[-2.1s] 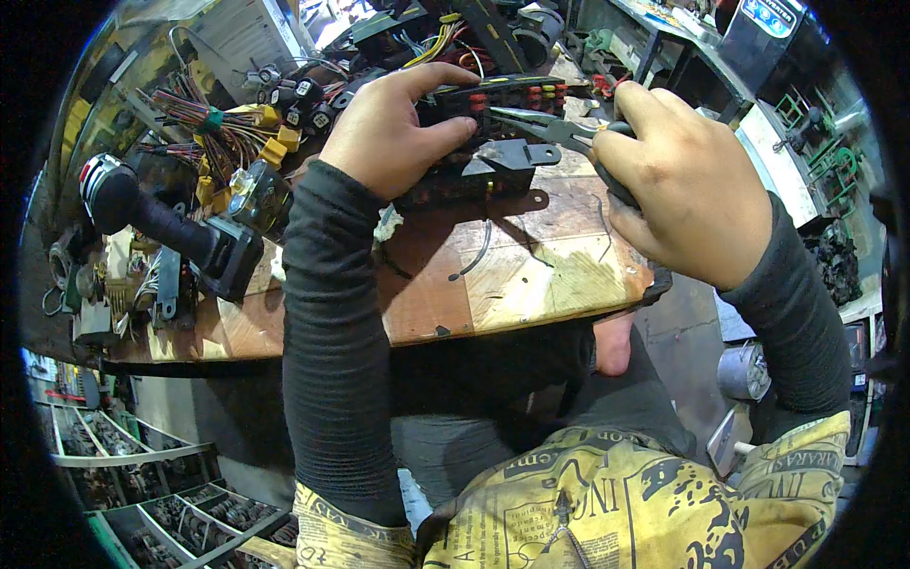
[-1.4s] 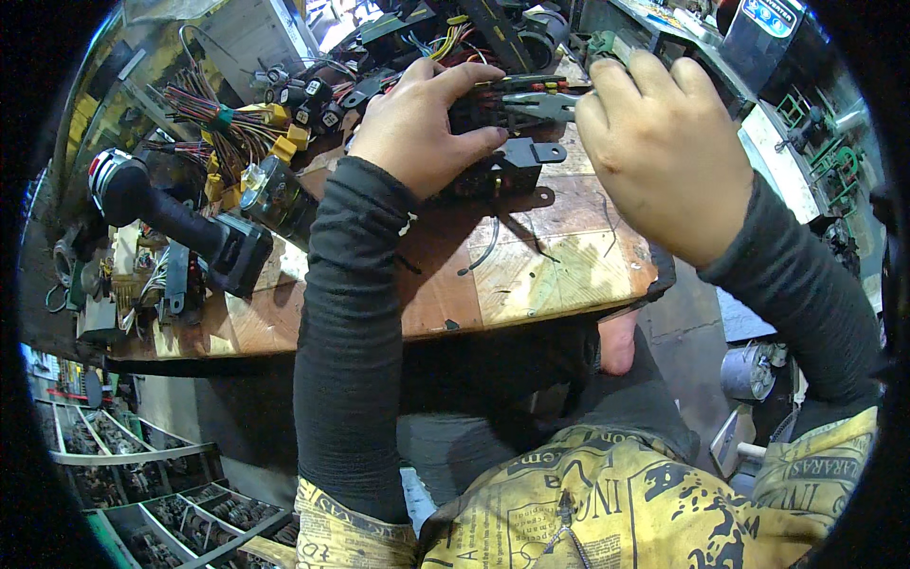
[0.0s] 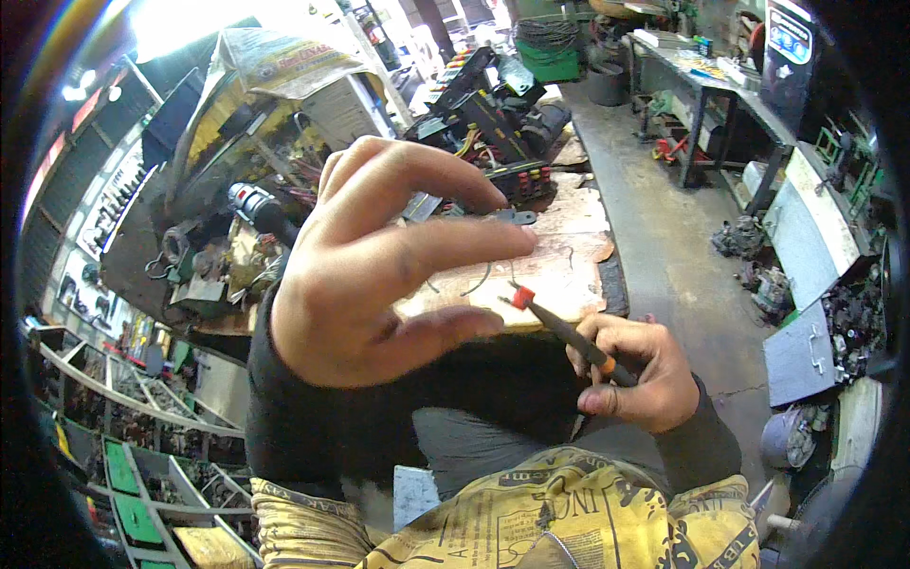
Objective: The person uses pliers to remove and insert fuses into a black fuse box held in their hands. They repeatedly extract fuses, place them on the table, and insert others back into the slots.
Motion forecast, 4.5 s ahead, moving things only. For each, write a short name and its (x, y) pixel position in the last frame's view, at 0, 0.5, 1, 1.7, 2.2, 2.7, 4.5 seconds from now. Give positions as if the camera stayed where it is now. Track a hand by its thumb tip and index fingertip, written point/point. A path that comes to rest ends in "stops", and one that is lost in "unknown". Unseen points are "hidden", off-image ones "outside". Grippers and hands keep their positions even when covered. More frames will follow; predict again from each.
needle-nose pliers: (580, 344) (591, 406) (610, 371) (528, 272) stops
red blade fuse: (522, 297) (531, 384) (527, 370) (465, 287) (550, 216) (531, 194) hidden
left hand: (484, 328)/(492, 236) (524, 421)/(563, 372) (560, 407)/(584, 350) (458, 285)/(456, 276) (521, 213)/(525, 190) (482, 191)/(482, 172) (481, 208)/(488, 172)
right hand: (574, 415)/(605, 393) (605, 466)/(615, 441) (615, 424)/(620, 411) (541, 281)/(548, 259) (553, 220)/(553, 211) (545, 200)/(539, 191) (547, 193)/(519, 173)

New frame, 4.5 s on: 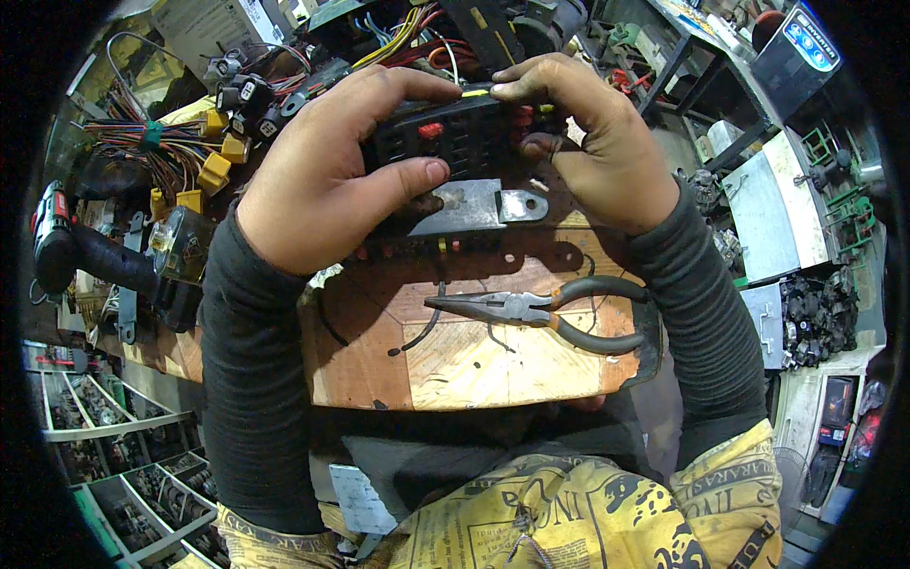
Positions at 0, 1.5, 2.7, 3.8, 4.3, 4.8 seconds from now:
needle-nose pliers: (523, 309) (577, 222) (552, 141) (624, 420) (624, 404) (479, 297)
large black fuse box: (462, 138) (468, 122) (472, 114) (498, 136) stops
red blade fuse: (429, 131) (429, 131) hidden (538, 367) (537, 446) (556, 558)
left hand: (423, 167)/(443, 92) (437, 154)/(437, 82) (466, 140)/(453, 77) (561, 530)/(667, 494) (603, 524)/(692, 537) unknown
right hand: (543, 140)/(505, 99) (671, 313)/(685, 275) (624, 187)/(641, 166) (633, 514)/(646, 478) (648, 471)/(656, 444) (525, 343)/(543, 309)

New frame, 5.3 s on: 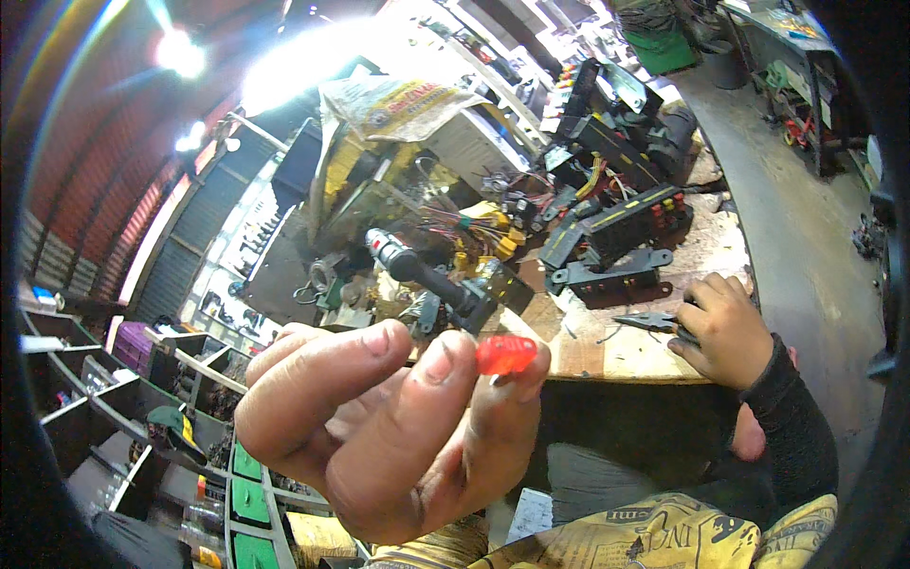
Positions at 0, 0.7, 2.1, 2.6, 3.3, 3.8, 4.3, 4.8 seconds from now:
red blade fuse: (505, 356) (562, 368) (659, 228) (646, 205) stops
left hand: (509, 357)/(431, 351) (563, 376)/(527, 365) (621, 199)/(624, 197) (601, 186)/(617, 197) (608, 191)/(620, 196) (610, 190)/(621, 196) (615, 193)/(619, 198) (618, 238)/(614, 201)
right hand: (677, 346)/(686, 321) (699, 321)/(702, 298) (672, 232)/(658, 219) (670, 217)/(647, 185) (664, 234)/(625, 196) (670, 224)/(630, 194) (670, 221)/(640, 200) (690, 229)/(683, 209)

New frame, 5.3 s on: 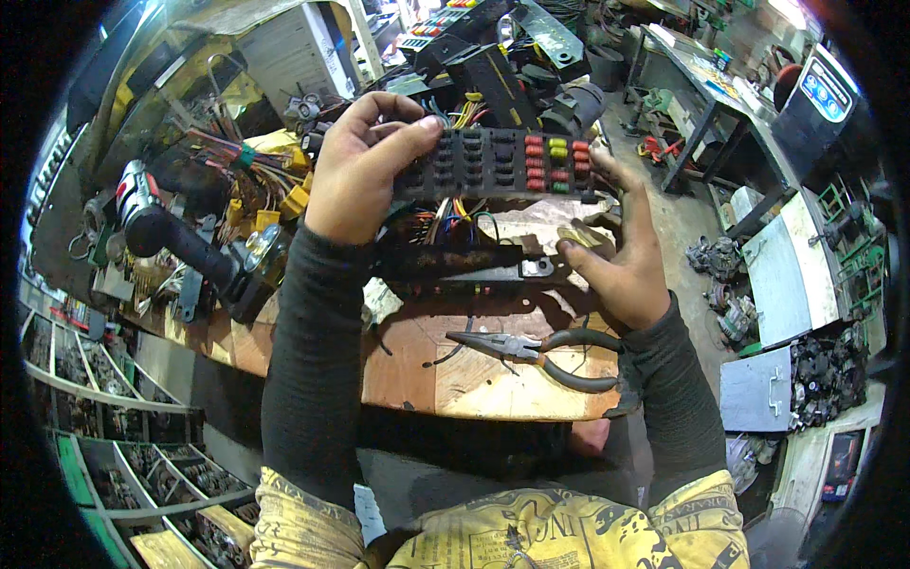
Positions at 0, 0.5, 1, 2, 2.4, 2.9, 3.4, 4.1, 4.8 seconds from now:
needle-nose pliers: (520, 349) (520, 349) (520, 349) (520, 349) (520, 349) (520, 349) (519, 345) (579, 360) (624, 297)
large black fuse box: (488, 164) (482, 103) (508, 97) (513, 98) (487, 130) (481, 134) (490, 156) stops
narrow black fuse box with metal bracket: (458, 270) (458, 270) (458, 270) (481, 158) (476, 214) (453, 211) (455, 212) (463, 216) (441, 210)
left hand: (431, 121)/(420, 112) (442, 51)/(441, 27) (431, 308)/(427, 233) (395, 86)/(413, 74) (391, 141)/(409, 122) (365, 138)/(393, 128) (374, 131)/(405, 121) (389, 130)/(413, 115) (360, 110)/(407, 104)
right hand: (565, 240)/(591, 154) (532, 165)/(536, 92) (539, 157)/(561, 103) (530, 169)/(559, 106) (515, 208)/(522, 138) (510, 201)/(529, 136) (555, 396)/(566, 353) (600, 417)/(601, 385) (628, 383)/(593, 350)

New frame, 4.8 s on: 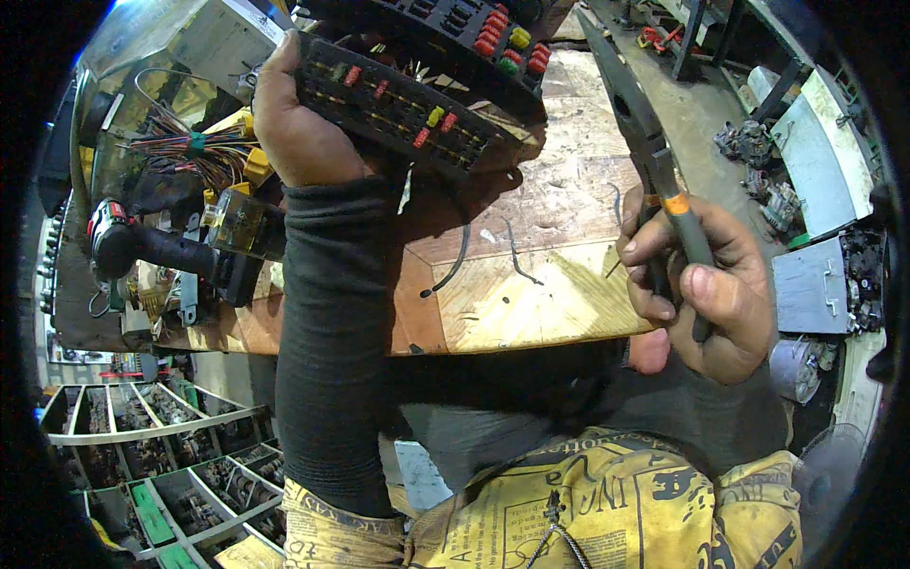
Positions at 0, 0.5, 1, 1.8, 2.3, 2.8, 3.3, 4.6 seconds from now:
needle-nose pliers: (654, 154) (648, 144) (658, 143) (632, 194) (557, 234) (551, 241) (540, 252) (554, 251)
narrow black fuse box with metal bracket: (391, 108) (380, 113) (379, 112) (384, 112) (383, 111) (379, 113) (370, 114) (383, 118)
left hand: (272, 45)/(323, 20) (255, 48)/(313, 20) (262, 43)/(316, 20) (258, 46)/(309, 20) (263, 42)/(313, 19) (254, 40)/(311, 16) (252, 39)/(312, 11) (259, 44)/(314, 24)
right hand: (687, 273)/(632, 237) (722, 239)/(632, 237) (724, 249)/(630, 262) (689, 299)/(602, 296) (615, 384)/(575, 321) (613, 416)/(567, 327) (591, 419)/(566, 321) (619, 408)/(570, 332)

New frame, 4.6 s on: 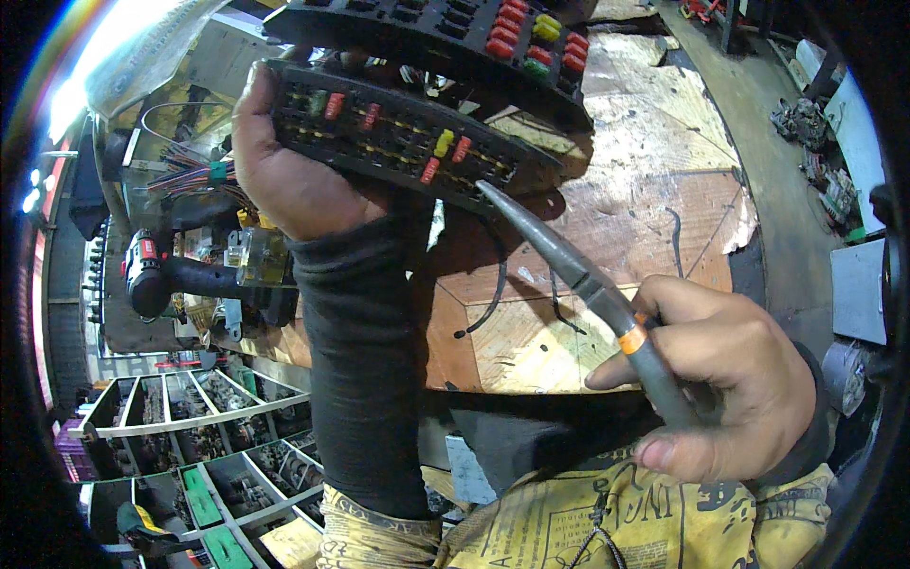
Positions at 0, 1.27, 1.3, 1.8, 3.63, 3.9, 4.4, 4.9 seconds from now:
needle-nose pliers: (600, 294) (613, 275) (611, 278) (594, 291) (682, 368) (699, 383) (719, 496) (663, 395)
narrow black fuse box with metal bracket: (398, 139) (430, 137) (430, 136) (426, 141) (396, 168) (404, 167) (405, 176) (365, 228)
red blade fuse: (462, 149) (462, 149) (462, 149) (534, 162) (591, 219) (646, 242) (676, 339) (598, 248)
left hand: (245, 79)/(299, 44) (271, 83)/(350, 39) (269, 83)/(351, 38) (249, 102)/(359, 38) (267, 141)/(318, 82) (287, 144)/(309, 84) (301, 149)/(293, 100) (385, 250)/(346, 107)
right hand: (641, 486)/(609, 387) (635, 423)/(608, 373) (634, 423)/(605, 374) (608, 419)/(582, 382) (673, 534)/(635, 427) (679, 530)/(630, 455) outside/(626, 539) (681, 531)/(585, 466)

